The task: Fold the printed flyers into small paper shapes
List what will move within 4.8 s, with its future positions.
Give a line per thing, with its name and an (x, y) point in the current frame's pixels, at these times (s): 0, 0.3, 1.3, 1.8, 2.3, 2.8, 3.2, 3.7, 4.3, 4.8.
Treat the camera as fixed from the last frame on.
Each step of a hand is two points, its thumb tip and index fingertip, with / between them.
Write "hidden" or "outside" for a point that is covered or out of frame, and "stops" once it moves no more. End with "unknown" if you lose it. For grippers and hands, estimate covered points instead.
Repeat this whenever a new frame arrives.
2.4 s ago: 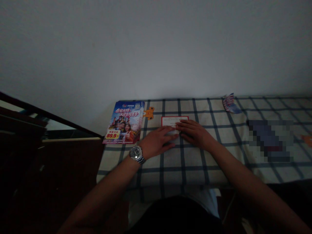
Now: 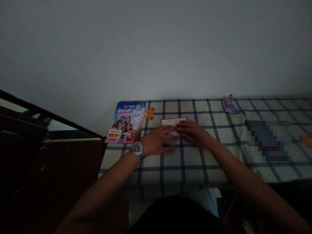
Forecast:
right hand: (183, 136)/(177, 132) (182, 135)/(177, 132) (181, 134)/(180, 134) (182, 131)/(182, 131) (189, 123)/(189, 124) (190, 122)/(190, 123) (183, 131)/(180, 130) (182, 133)/(177, 131) (181, 134)/(177, 132) (181, 136)/(176, 133)

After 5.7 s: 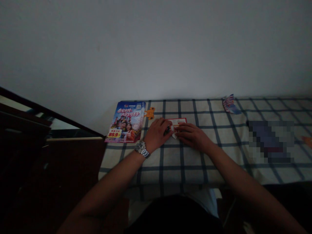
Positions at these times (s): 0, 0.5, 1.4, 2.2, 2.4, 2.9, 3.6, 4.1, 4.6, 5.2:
left hand: (173, 132)/(172, 125) (174, 131)/(172, 128) (173, 139)/(177, 131) (174, 140)/(179, 130) (175, 141)/(180, 130) (176, 141)/(180, 130) (172, 146)/(178, 136) (173, 149)/(179, 138) (173, 148)/(179, 138) (170, 141)/(177, 136)
right hand: (180, 139)/(175, 136) (180, 139)/(175, 136) (181, 136)/(176, 130) (183, 133)/(177, 128) (184, 132)/(179, 127) (183, 131)/(177, 126) (182, 132)/(177, 127) (182, 132)/(178, 127) (181, 132)/(176, 126) (179, 136)/(176, 126)

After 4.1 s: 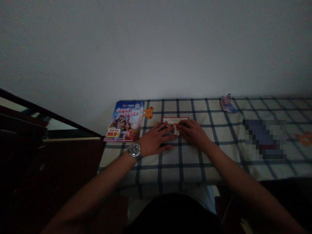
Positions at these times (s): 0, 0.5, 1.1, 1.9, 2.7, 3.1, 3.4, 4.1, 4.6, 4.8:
left hand: (172, 148)/(177, 137) (171, 147)/(177, 137) (169, 140)/(175, 135) (167, 138)/(174, 134) (166, 138)/(173, 133) (166, 137)/(174, 133) (166, 138)/(174, 133) (165, 135)/(172, 132) (168, 138)/(173, 132) (170, 143)/(174, 134)

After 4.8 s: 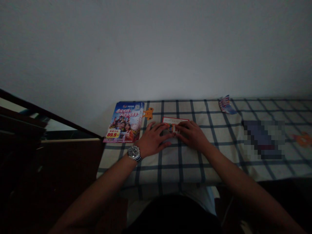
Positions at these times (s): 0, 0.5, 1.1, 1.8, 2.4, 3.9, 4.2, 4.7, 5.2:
partly folded printed flyer: (175, 127) (174, 125) (173, 126) (169, 132) (169, 131) (170, 134) stops
left hand: (170, 143)/(174, 135) (169, 142)/(173, 134) (168, 137)/(171, 128) (168, 137)/(169, 129) (169, 142)/(170, 130) (168, 134)/(169, 130) (167, 134)/(171, 131) (167, 136)/(172, 132) (170, 138)/(173, 131)
right hand: (178, 135)/(175, 127) (179, 134)/(176, 129) (177, 139)/(173, 135) (179, 135)/(173, 129) (179, 136)/(174, 132) (178, 133)/(176, 133) (177, 132)/(175, 131) (177, 134)/(175, 132) (177, 136)/(173, 133)

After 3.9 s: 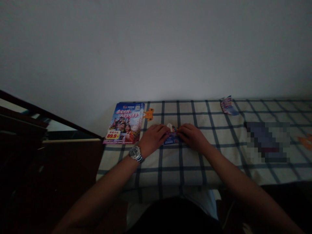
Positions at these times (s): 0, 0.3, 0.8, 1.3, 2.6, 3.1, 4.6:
left hand: (169, 135)/(169, 131) (167, 135)/(171, 132) (167, 137)/(172, 133) (170, 140)/(174, 133) (170, 142)/(172, 135) (170, 143)/(174, 135) (173, 144)/(175, 135)

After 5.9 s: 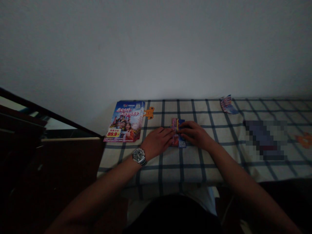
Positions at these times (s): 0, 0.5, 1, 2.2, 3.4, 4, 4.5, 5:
right hand: (183, 135)/(178, 133) (181, 130)/(180, 130) (180, 130)/(180, 130) (180, 118)/(180, 118) (180, 132)/(179, 131) (180, 144)/(177, 132) (181, 145)/(177, 133) (181, 133)/(177, 128)

